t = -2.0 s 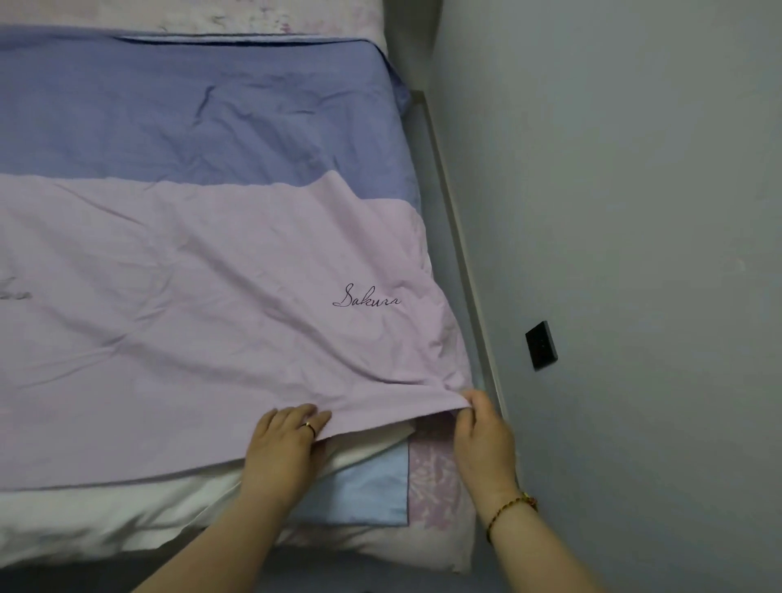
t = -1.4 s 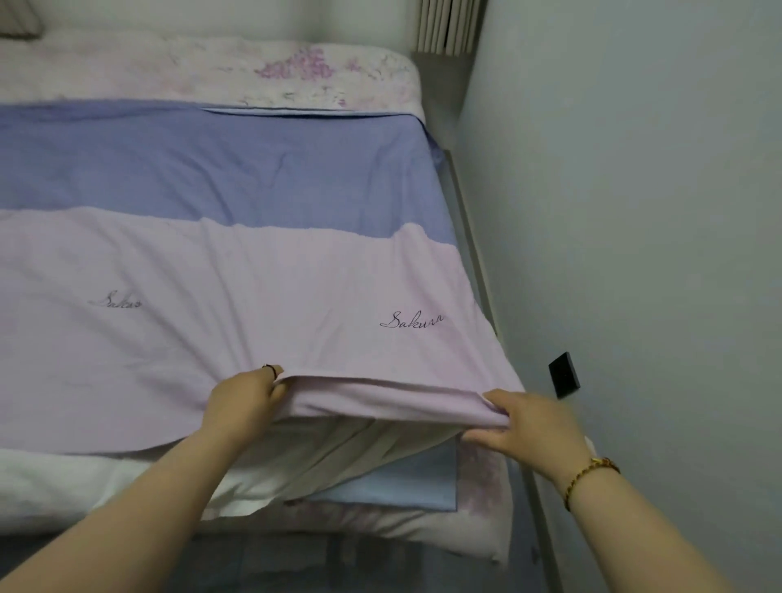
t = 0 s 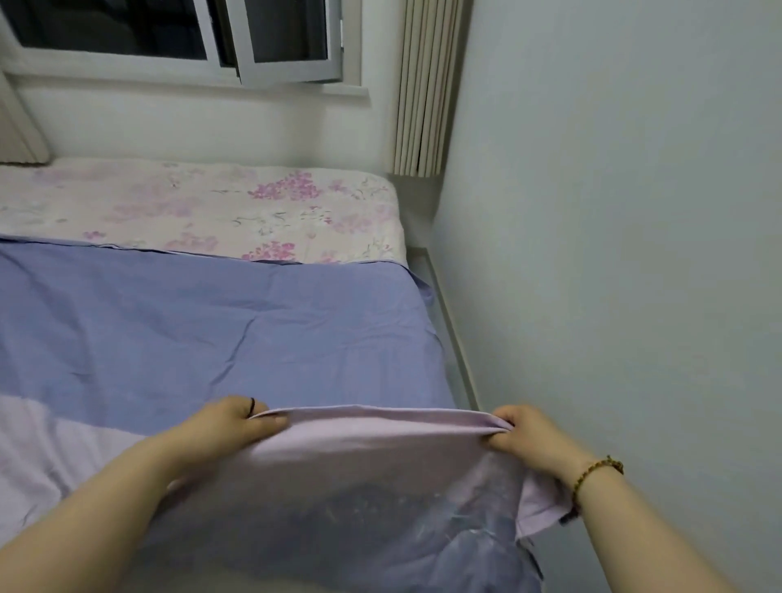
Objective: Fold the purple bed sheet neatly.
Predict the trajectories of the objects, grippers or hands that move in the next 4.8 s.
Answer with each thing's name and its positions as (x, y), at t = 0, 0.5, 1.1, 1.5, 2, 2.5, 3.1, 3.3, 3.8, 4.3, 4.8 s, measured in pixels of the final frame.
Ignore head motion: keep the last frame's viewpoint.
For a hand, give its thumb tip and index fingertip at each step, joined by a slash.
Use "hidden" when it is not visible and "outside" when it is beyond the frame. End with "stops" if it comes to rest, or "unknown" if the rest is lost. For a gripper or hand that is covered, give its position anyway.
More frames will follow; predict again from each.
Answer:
purple and pink bed sheet: (250, 391) (299, 309) (338, 298) (322, 325) (317, 344) (333, 343) (339, 395) (325, 391) (283, 365) (273, 349) (274, 349)
left hand: (287, 419)/(256, 431) (260, 314)/(271, 318) (303, 223)/(293, 214) (355, 337)/(347, 326) (354, 435)/(372, 392) (364, 420)/(370, 422) (410, 523)/(422, 531) (411, 491)/(394, 509) (248, 352)/(244, 327) (239, 322)/(236, 325) (260, 326)/(254, 307)
right hand: (484, 437)/(494, 441) (447, 319)/(450, 313) (423, 240)/(429, 239) (423, 334)/(441, 335) (446, 414)/(444, 422) (475, 418)/(471, 422) (529, 518)/(523, 528) (514, 485)/(537, 470) (385, 363)/(387, 344) (326, 313)/(329, 312) (339, 321)/(338, 301)

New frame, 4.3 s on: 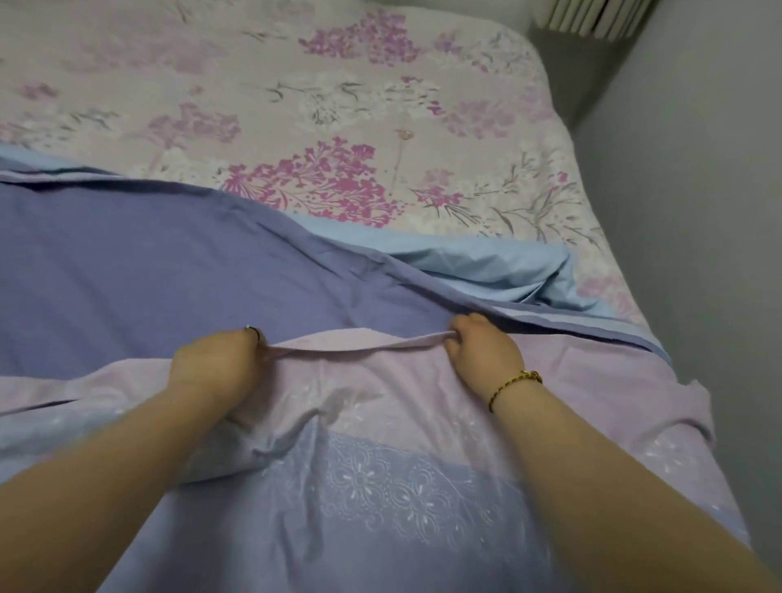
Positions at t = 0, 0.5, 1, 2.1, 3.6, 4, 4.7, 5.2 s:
purple and pink bed sheet: (330, 403) (330, 397) (211, 482) outside outside outside outside outside
left hand: (260, 333)/(254, 331) (304, 340)/(294, 291) outside/(141, 529) outside outside outside outside outside
right hand: (447, 332)/(451, 322) (473, 353)/(471, 301) outside/(372, 494) outside unknown

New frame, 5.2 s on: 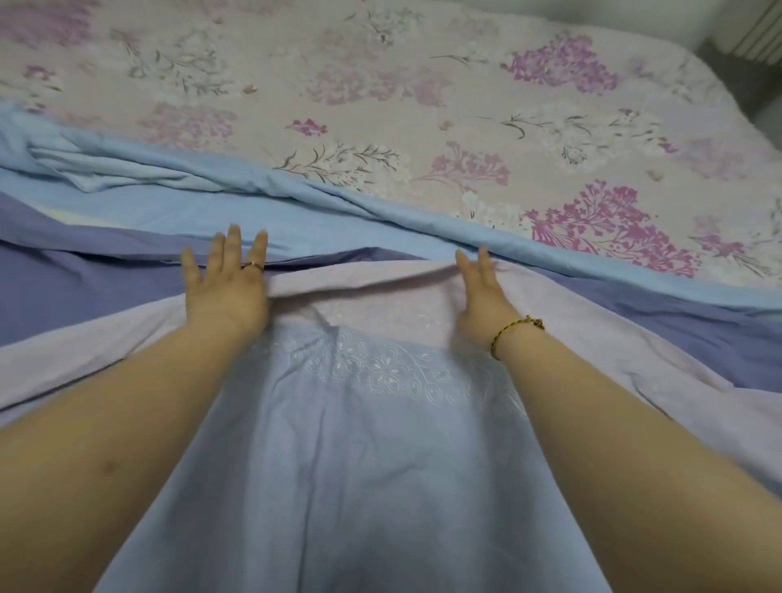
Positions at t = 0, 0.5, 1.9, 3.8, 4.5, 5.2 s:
purple and pink bed sheet: (367, 416) (472, 447) (639, 431) (6, 350) outside outside
left hand: (253, 283)/(255, 221) (416, 356)/(422, 327) (597, 295)/(572, 291) outside/(51, 355) (49, 391)/(53, 352) outside
right hand: (470, 311)/(454, 247) (600, 367)/(588, 355) outside/(775, 364) outside/(65, 341) (50, 328)/(70, 282) outside

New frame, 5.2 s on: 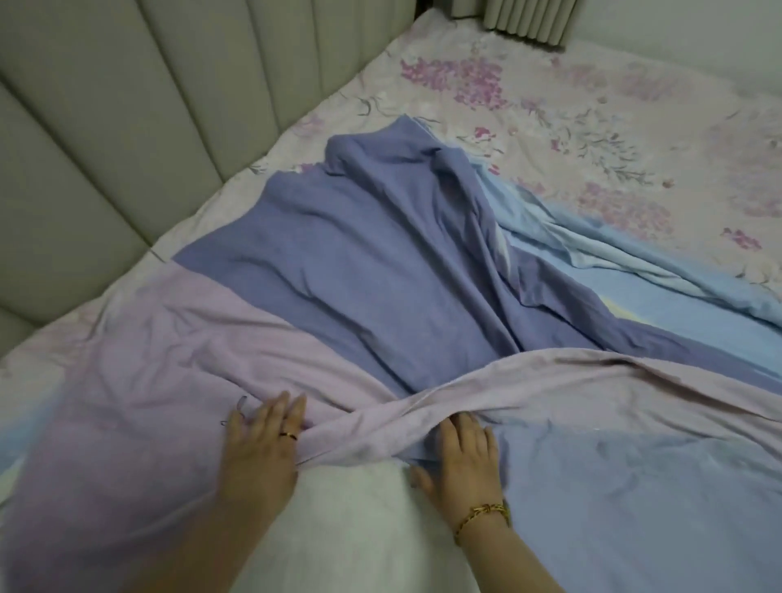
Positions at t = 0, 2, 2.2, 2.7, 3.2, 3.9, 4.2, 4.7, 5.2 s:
purple and pink bed sheet: (379, 379) (296, 380) (289, 394) (302, 357) (348, 329) (387, 312) (368, 309) (335, 302) (329, 304)
left hand: (284, 488)/(295, 416) outside outside (210, 287)/(229, 246) (282, 246)/(281, 250) (352, 227)/(345, 202) (331, 236)/(329, 214) (250, 207)/(228, 209) (251, 204)/(230, 164)
right hand: (397, 524)/(430, 440) (172, 565)/(150, 570) (138, 538)/(170, 538) (401, 351)/(408, 336) (441, 302)/(429, 285) (487, 248)/(485, 230) (471, 272)/(475, 243) (374, 291)/(392, 265) (376, 286)/(398, 262)

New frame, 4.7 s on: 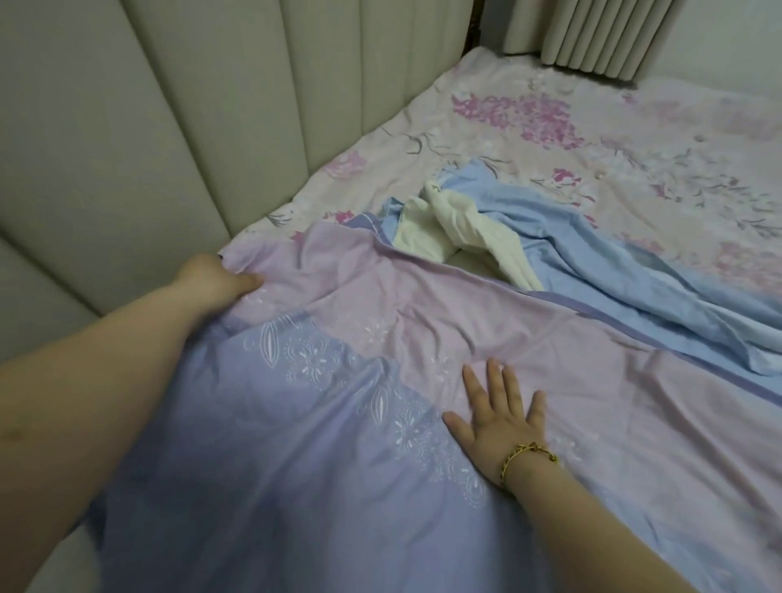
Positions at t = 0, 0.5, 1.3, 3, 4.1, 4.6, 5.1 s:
purple and pink bed sheet: (385, 422) (377, 427) outside outside hidden hidden outside
left hand: (264, 275)/(232, 276) (265, 272)/(239, 214) outside/(703, 487) outside unknown
right hand: (445, 405)/(467, 360) (447, 397)/(476, 355) outside outside unknown

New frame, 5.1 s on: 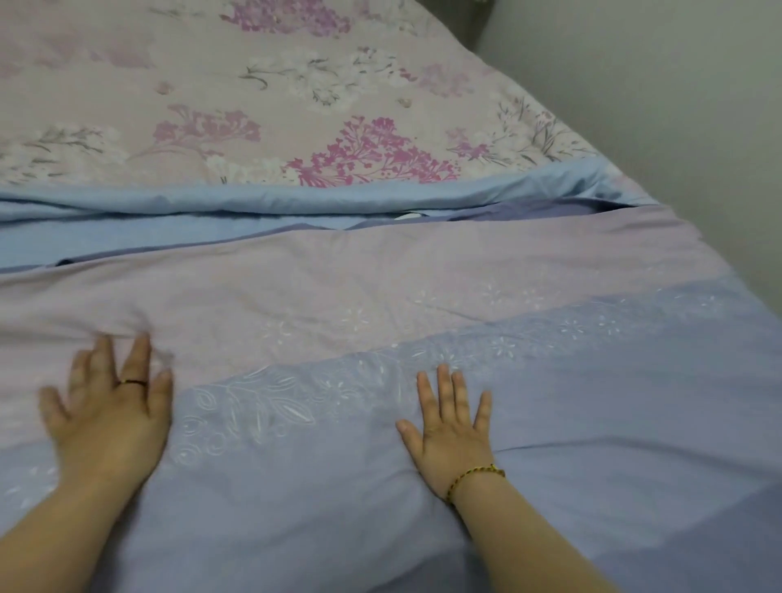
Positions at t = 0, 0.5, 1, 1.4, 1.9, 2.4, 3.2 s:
purple and pink bed sheet: (379, 403) (488, 332) (479, 321) (479, 330) (581, 386) (649, 379) (747, 380)
left hand: (165, 362)/(134, 334) (388, 330)/(346, 321) (378, 335)/(336, 325) (380, 334)/(335, 320) (463, 393)/(426, 362) (709, 459)/(622, 463) outside

